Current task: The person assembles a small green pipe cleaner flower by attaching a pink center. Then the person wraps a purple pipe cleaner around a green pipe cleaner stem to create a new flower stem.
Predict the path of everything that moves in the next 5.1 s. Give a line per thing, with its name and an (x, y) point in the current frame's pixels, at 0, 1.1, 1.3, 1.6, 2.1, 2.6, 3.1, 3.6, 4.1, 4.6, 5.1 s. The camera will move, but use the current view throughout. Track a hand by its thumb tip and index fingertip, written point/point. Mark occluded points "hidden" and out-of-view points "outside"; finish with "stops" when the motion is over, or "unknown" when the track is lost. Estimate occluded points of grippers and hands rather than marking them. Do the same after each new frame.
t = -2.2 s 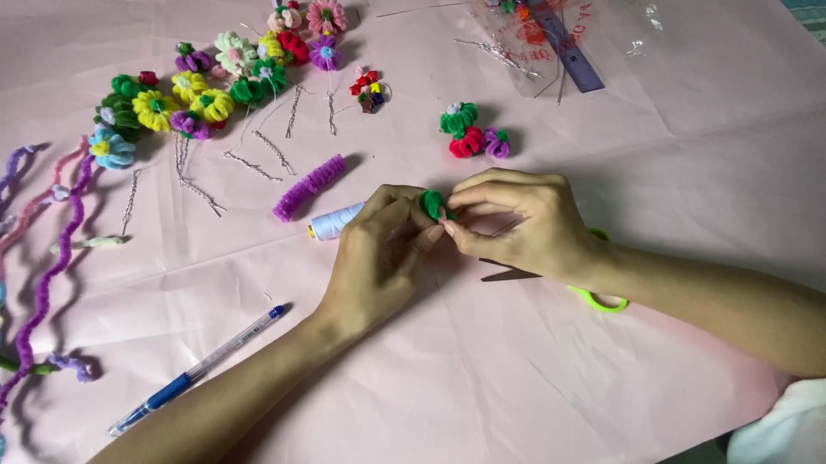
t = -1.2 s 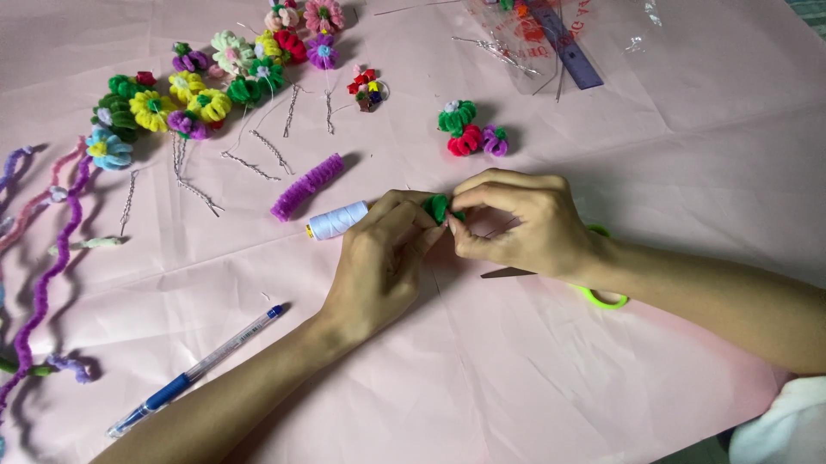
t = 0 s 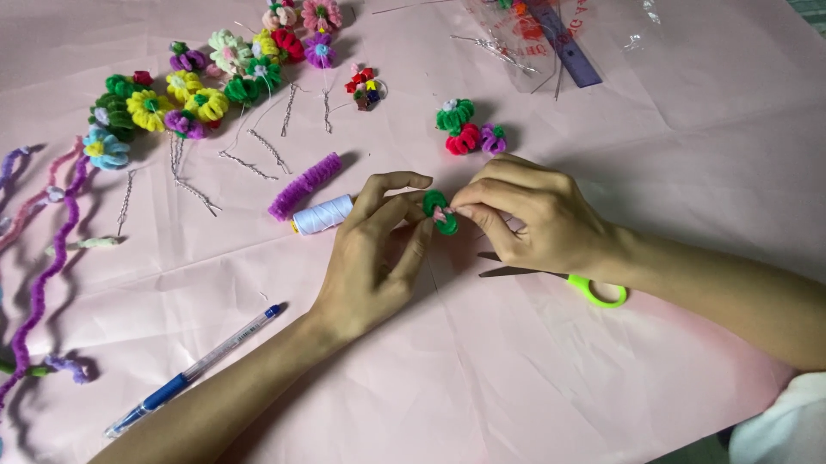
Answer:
green pipe cleaner flower with pink center: (440, 213) (443, 215) (443, 215) (434, 196) (439, 198) (435, 192) (429, 210) (439, 218) (442, 197) (442, 193) (435, 203)
left hand: (428, 223)/(429, 233) (423, 230)/(425, 243) (422, 230)/(427, 242) (423, 214)/(424, 224) (438, 213)/(433, 224) (435, 213)/(417, 183) (440, 214)/(425, 192) (436, 212)/(435, 203) (443, 224)/(430, 181) (444, 220)/(442, 200) (447, 218)/(436, 207)
right hand: (461, 198)/(456, 211) (460, 214)/(475, 225) (463, 211)/(478, 224) (451, 217)/(439, 159) (445, 204)/(439, 185) (447, 205)/(442, 179) (442, 210)/(433, 200) (442, 222)/(441, 217) (450, 213)/(453, 183) (453, 208)/(452, 183) (445, 218)/(444, 193)

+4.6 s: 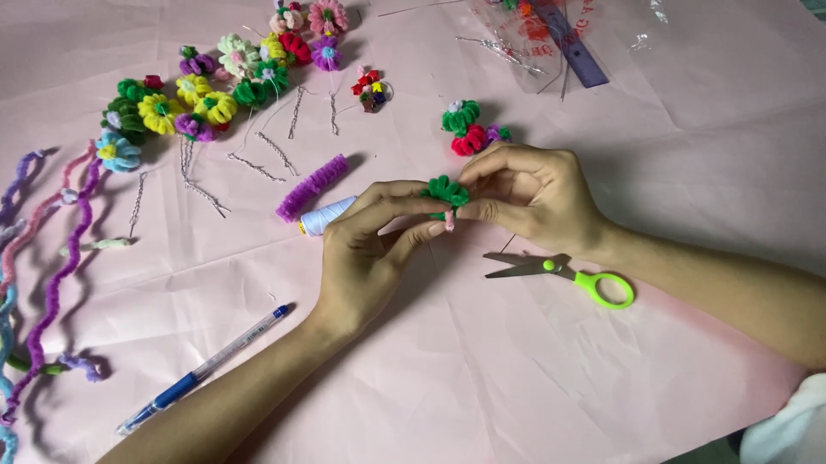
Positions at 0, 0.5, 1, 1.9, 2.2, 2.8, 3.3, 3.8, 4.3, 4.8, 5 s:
green pipe cleaner flower with pink center: (447, 196) (439, 206) (430, 217) (442, 218) (440, 217) (429, 217) (444, 216) (441, 199) (430, 216) (438, 201) (446, 203)
left hand: (448, 222)/(447, 203) (451, 221)/(440, 210) (448, 224)/(434, 204) (447, 224)/(439, 201) (433, 212)/(435, 199) (419, 200)/(415, 197) (442, 224)/(429, 227) (447, 217)/(405, 155) (445, 231)/(412, 209) (427, 221)/(429, 173) (446, 223)/(450, 180)
right hand: (457, 211)/(457, 185) (449, 221)/(449, 195) (446, 220)/(447, 200) (460, 194)/(455, 196) (461, 193)/(455, 199) (450, 225)/(451, 218) (450, 229)/(462, 218) (450, 214)/(462, 213) (455, 229)/(466, 249) (464, 201)/(447, 217) (478, 193)/(459, 210)

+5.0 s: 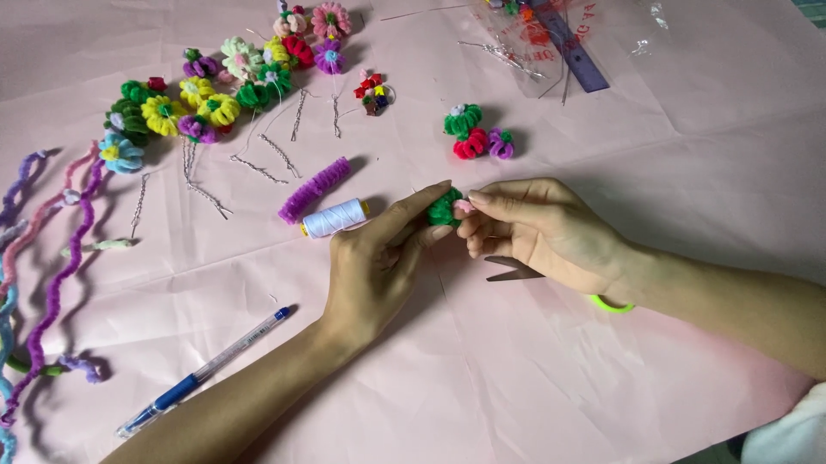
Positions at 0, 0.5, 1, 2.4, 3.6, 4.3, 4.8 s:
green pipe cleaner flower with pink center: (447, 208) (446, 211) (460, 233) (453, 225) (444, 205) (438, 201) (450, 228)
left hand: (447, 227)/(451, 184) (446, 229)/(445, 195) (458, 245)/(459, 210) (447, 232)/(458, 199) (435, 216)/(445, 175) (437, 212)/(435, 184) (464, 251)/(443, 189)
right hand: (479, 197)/(460, 214) (468, 219)/(454, 222) (486, 232)/(480, 227) (473, 216)/(465, 222) (467, 220)/(460, 167) (457, 224)/(455, 212) (469, 215)/(465, 225)

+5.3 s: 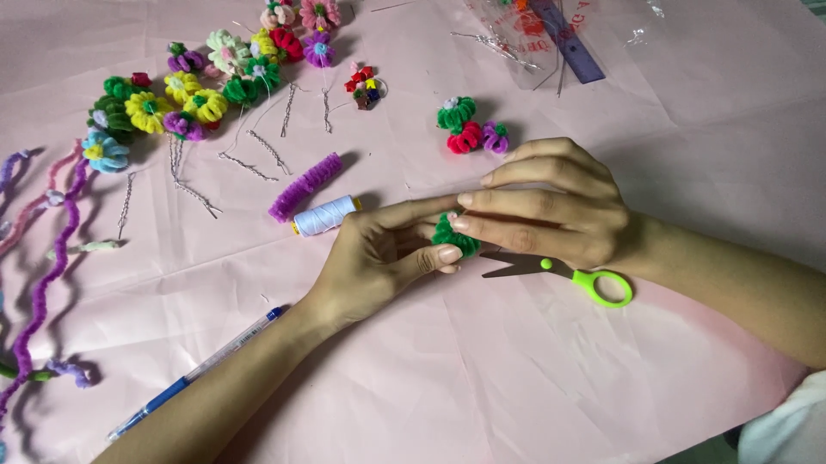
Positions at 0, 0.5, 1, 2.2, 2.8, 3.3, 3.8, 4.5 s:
green pipe cleaner flower with pink center: (454, 236) (445, 229) (445, 219) (451, 214) (450, 230) (455, 244) (459, 253) (462, 261)
left hand: (455, 261)/(463, 199) (453, 256)/(437, 212) (442, 237)/(439, 211) (446, 241)/(442, 204) (443, 236)/(445, 204) (447, 244)/(456, 217) (449, 251)/(462, 225) (453, 260)/(467, 232)
right hand: (474, 221)/(456, 218) (458, 233)/(477, 190) (486, 185)/(472, 227) (476, 207)/(473, 199) (469, 240)/(463, 212) (474, 255)/(469, 226) (476, 268)/(471, 235) (480, 270)/(474, 244)

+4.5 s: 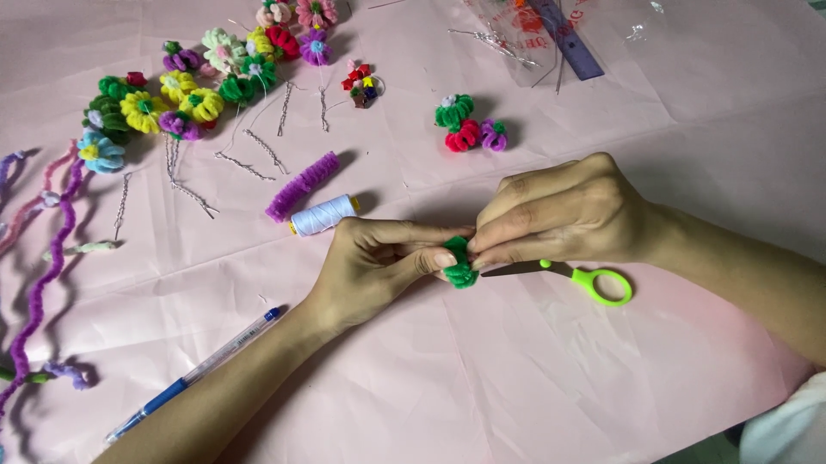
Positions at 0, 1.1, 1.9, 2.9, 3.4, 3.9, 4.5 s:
green pipe cleaner flower with pink center: (460, 262) (440, 206) (443, 208) (449, 216) (445, 208) (445, 213) (440, 205)
left hand: (450, 261)/(465, 232) (444, 237)/(424, 169) (437, 227)/(430, 202) (446, 228)/(437, 217) (438, 221)/(425, 219) (432, 232)/(427, 218) (440, 222)/(424, 201)
right hand: (478, 271)/(472, 245) (461, 234)/(450, 186) (459, 236)/(443, 180) (463, 219)/(451, 203) (457, 219)/(451, 196) (451, 223)/(453, 210) (452, 217)/(455, 202)

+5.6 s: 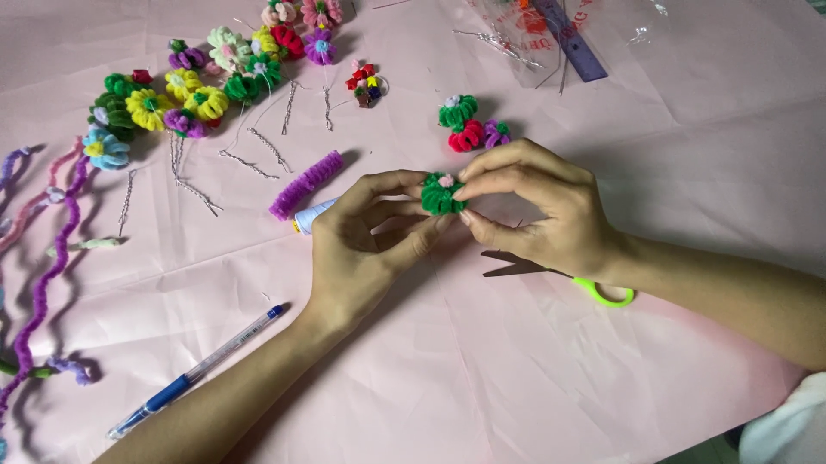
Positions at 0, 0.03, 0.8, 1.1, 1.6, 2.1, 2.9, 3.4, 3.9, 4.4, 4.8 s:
green pipe cleaner flower with pink center: (441, 195) (441, 194) (438, 200) (449, 201) (447, 201) (448, 207) (544, 42) (510, 56) (487, 43) (488, 64) (464, 71)
left hand: (445, 228)/(426, 186) (444, 228)/(425, 187) (429, 215)/(426, 188) (433, 215)/(433, 194) (426, 208)/(431, 193) (433, 221)/(430, 208) (405, 192)/(399, 158) (390, 181)/(392, 158) (359, 229)/(352, 166) (298, 211)/(293, 182) (296, 212)/(290, 176)
right hand: (461, 209)/(462, 193) (460, 209)/(462, 195) (458, 214)/(456, 204) (457, 227)/(453, 186) (458, 222)/(451, 183) (459, 225)/(451, 195) (569, 32)/(544, 39) (516, 50)/(501, 37) (483, 71)/(481, 30) (489, 88)/(480, 54) (464, 98)/(464, 66)

